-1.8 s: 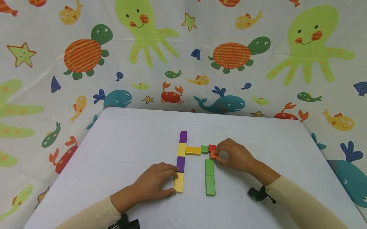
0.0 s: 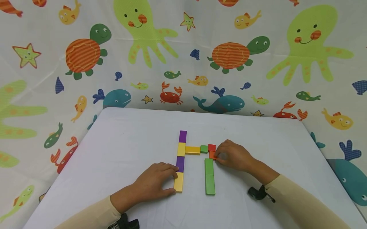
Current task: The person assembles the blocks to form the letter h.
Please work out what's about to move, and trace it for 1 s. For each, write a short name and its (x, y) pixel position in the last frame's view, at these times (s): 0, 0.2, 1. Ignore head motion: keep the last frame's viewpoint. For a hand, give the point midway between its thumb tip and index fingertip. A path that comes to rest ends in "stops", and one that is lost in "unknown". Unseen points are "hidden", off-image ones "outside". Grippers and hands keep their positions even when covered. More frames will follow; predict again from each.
right hand: (213, 161) (212, 161) (208, 185)

